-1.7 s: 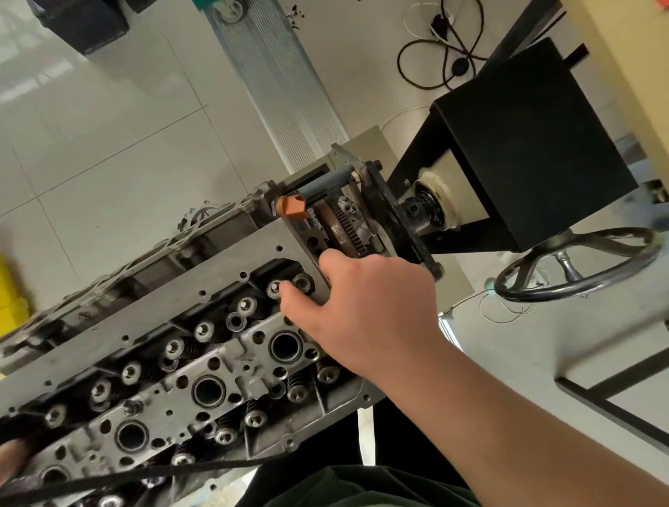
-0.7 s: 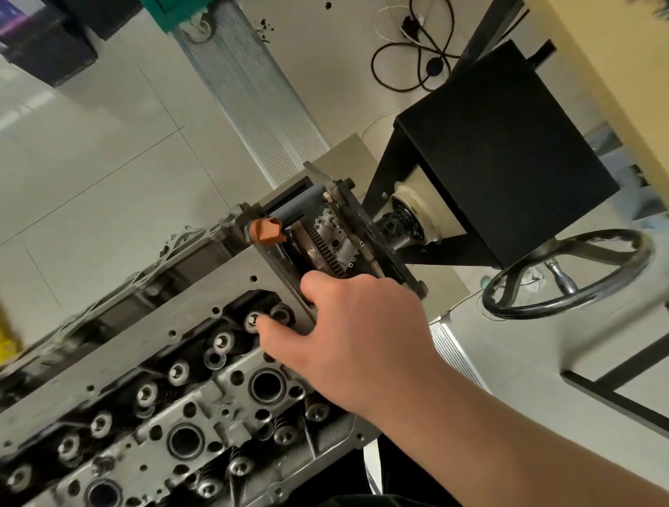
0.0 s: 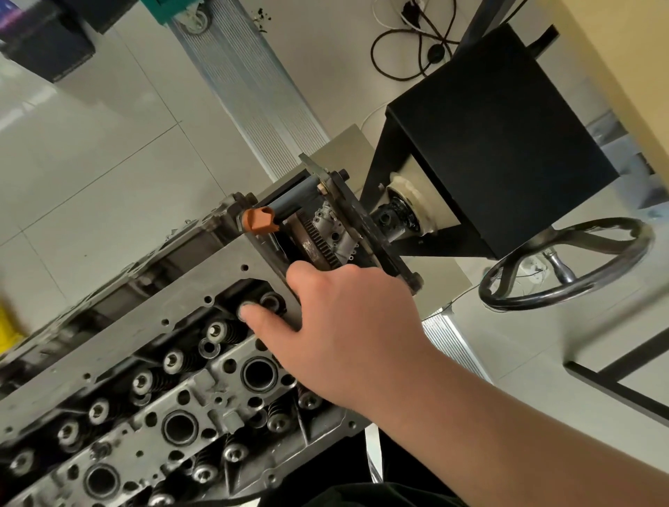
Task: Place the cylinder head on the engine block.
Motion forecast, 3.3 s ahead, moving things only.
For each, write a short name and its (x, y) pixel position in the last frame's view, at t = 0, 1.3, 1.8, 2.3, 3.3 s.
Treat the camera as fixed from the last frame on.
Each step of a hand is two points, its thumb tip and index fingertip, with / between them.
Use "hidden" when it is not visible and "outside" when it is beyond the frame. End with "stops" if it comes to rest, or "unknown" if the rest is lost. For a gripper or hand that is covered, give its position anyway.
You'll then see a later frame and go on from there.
gray metal cylinder head: hidden hidden (150, 433) (192, 395) (145, 407)

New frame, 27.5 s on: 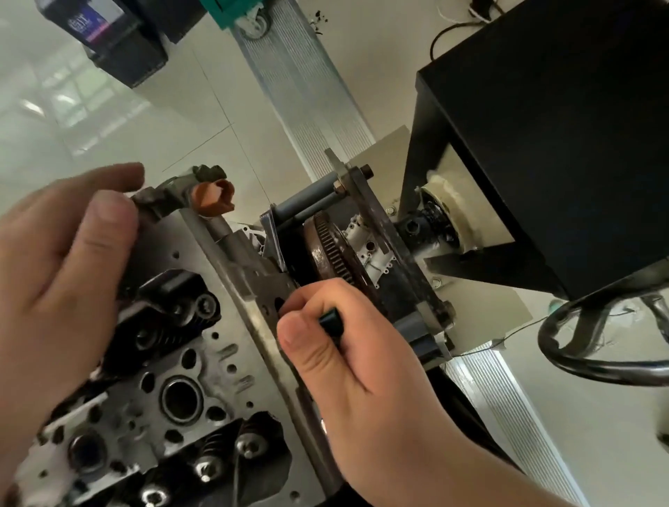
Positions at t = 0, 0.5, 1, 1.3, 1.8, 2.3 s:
gray metal cylinder head: (73, 439) (52, 447) (38, 462) (38, 462) (36, 459) (45, 459)
right hand: (287, 316)/(286, 332) (297, 326)/(292, 338) (159, 312)/(133, 280) (132, 327)/(183, 301) (201, 332)/(195, 283) (198, 308)/(244, 270)

